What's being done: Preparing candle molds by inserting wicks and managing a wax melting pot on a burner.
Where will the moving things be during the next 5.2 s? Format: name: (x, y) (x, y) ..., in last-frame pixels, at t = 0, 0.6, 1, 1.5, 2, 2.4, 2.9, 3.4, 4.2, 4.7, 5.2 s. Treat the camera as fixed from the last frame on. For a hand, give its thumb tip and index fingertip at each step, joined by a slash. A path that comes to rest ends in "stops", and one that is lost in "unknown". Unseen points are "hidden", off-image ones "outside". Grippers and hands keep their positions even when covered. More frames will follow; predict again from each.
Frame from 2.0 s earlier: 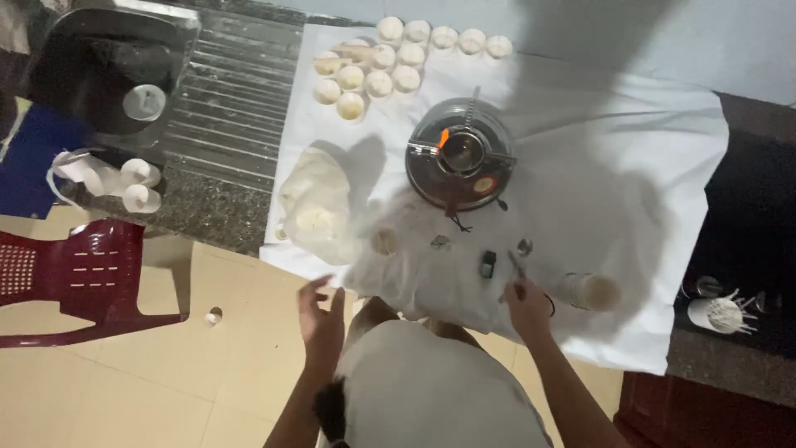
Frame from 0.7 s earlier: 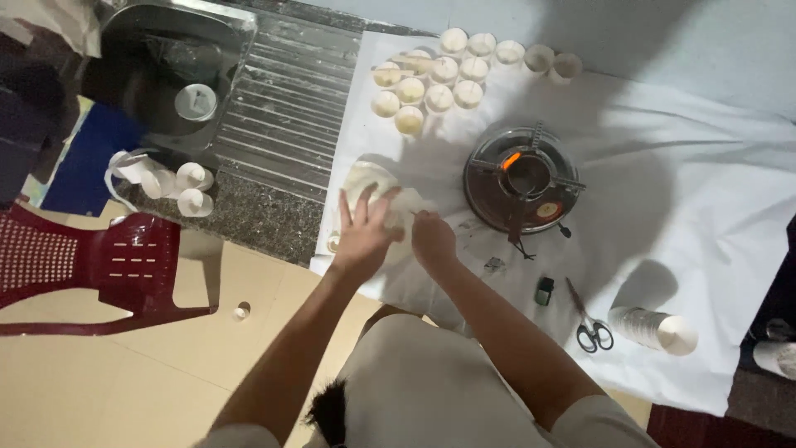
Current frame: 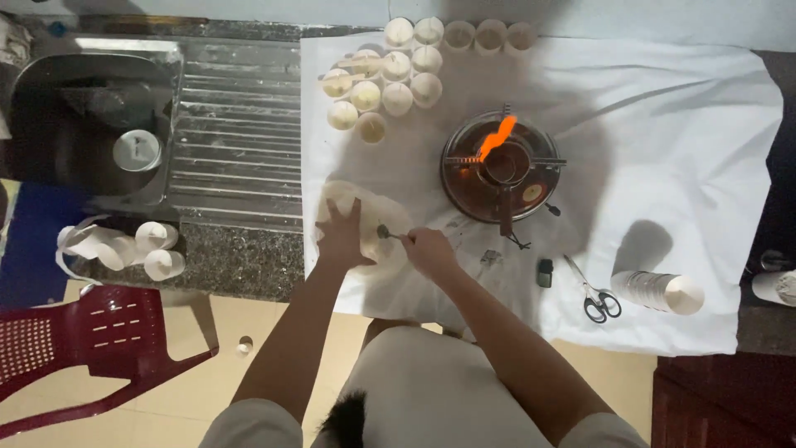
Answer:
small metal spoon: (393, 235) (386, 234) (386, 237) (399, 249) (401, 238) (401, 250) (408, 253) (477, 240) (542, 160) (432, 254) (386, 252)
left hand: (372, 266)/(357, 200) (361, 266)/(356, 202) (361, 268)/(354, 203) (372, 269)/(363, 202) (379, 271)/(366, 217) (380, 274)/(366, 221) (381, 270)/(366, 218) (375, 267)/(363, 233) (371, 264)/(362, 239) (365, 261)/(350, 233) (367, 275)/(352, 226)
right hand: (405, 238)/(410, 252) (395, 238)/(401, 248) (395, 244)/(399, 254) (411, 263)/(414, 269) (418, 251)/(415, 243) (412, 249)/(410, 251) (424, 259)/(420, 260) (501, 255)/(499, 251) (559, 174)/(558, 174) (451, 259)/(449, 259) (403, 272)/(405, 265)

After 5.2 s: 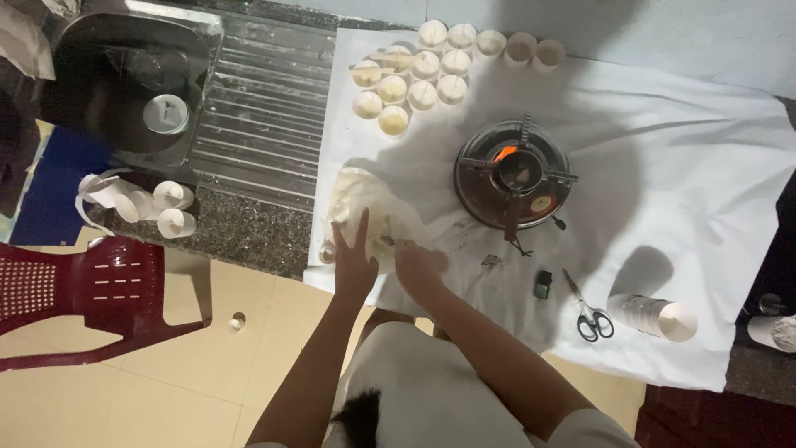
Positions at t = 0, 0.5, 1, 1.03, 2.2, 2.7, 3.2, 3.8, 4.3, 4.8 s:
small metal spoon: (392, 243) (393, 248) (394, 250) (394, 250) (486, 234) (543, 180) (566, 213) (571, 203) (530, 182) (530, 191)
left hand: (371, 259)/(364, 210) (371, 263)/(366, 208) (372, 266)/(367, 211) (371, 266)/(367, 210) (373, 276)/(357, 231) (396, 314)/(377, 279) (496, 283)/(499, 275) (517, 247)/(527, 248) (500, 252)/(508, 252) (499, 255)/(505, 257)
right hand: (406, 264)/(408, 258) (400, 251)/(402, 253) (404, 255)/(403, 256) (403, 255)/(401, 257) (503, 254)/(493, 251) (552, 199)/(554, 186) (579, 238)/(564, 240) (584, 229)/(583, 228) (539, 200)/(540, 196) (548, 203)/(542, 195)

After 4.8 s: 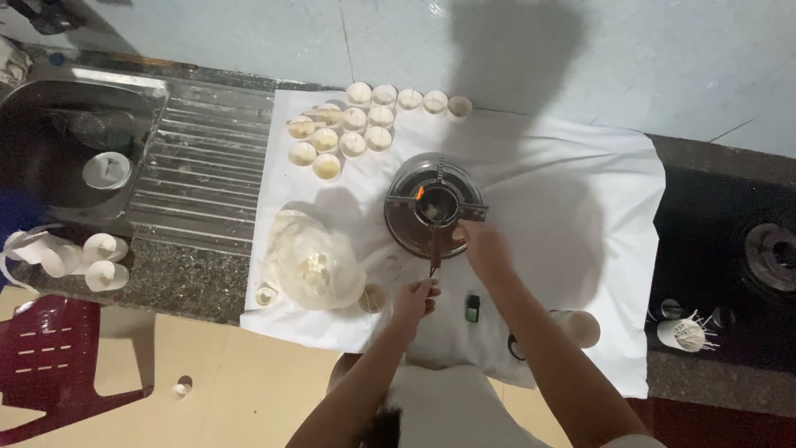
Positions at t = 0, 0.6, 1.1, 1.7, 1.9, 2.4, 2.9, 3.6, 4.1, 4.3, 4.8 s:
right hand: (463, 229)/(460, 224) (467, 237)/(468, 237) (459, 233)/(462, 238) (459, 234)/(463, 238) (462, 231)/(464, 233) (462, 231)/(465, 238) (464, 231)/(464, 228) (463, 224)/(465, 227) (467, 230)/(469, 229) (462, 231)/(465, 239) (463, 231)/(464, 234)

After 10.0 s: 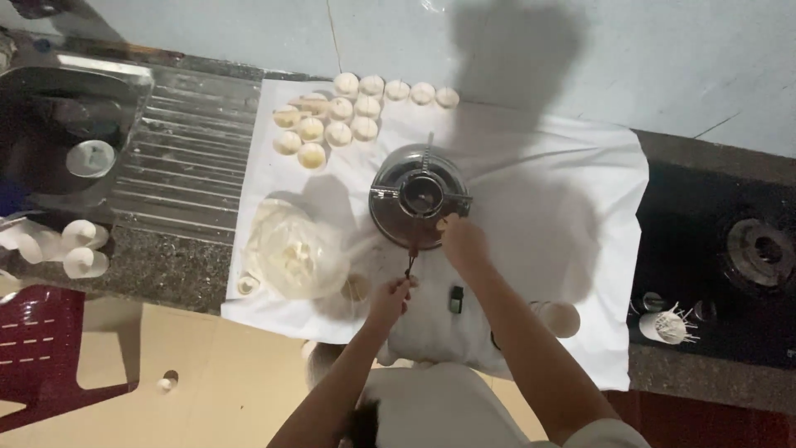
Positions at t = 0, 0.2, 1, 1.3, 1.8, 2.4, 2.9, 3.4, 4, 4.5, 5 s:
right hand: (452, 230)/(454, 229) (448, 228)/(453, 227) (442, 215)/(443, 221) (442, 217)/(444, 222) (443, 215)/(443, 222) (440, 217)/(441, 216) (443, 216)/(444, 220) (443, 215)/(444, 225) (453, 209)/(452, 217) (458, 212)/(455, 218) (451, 218)/(454, 215)

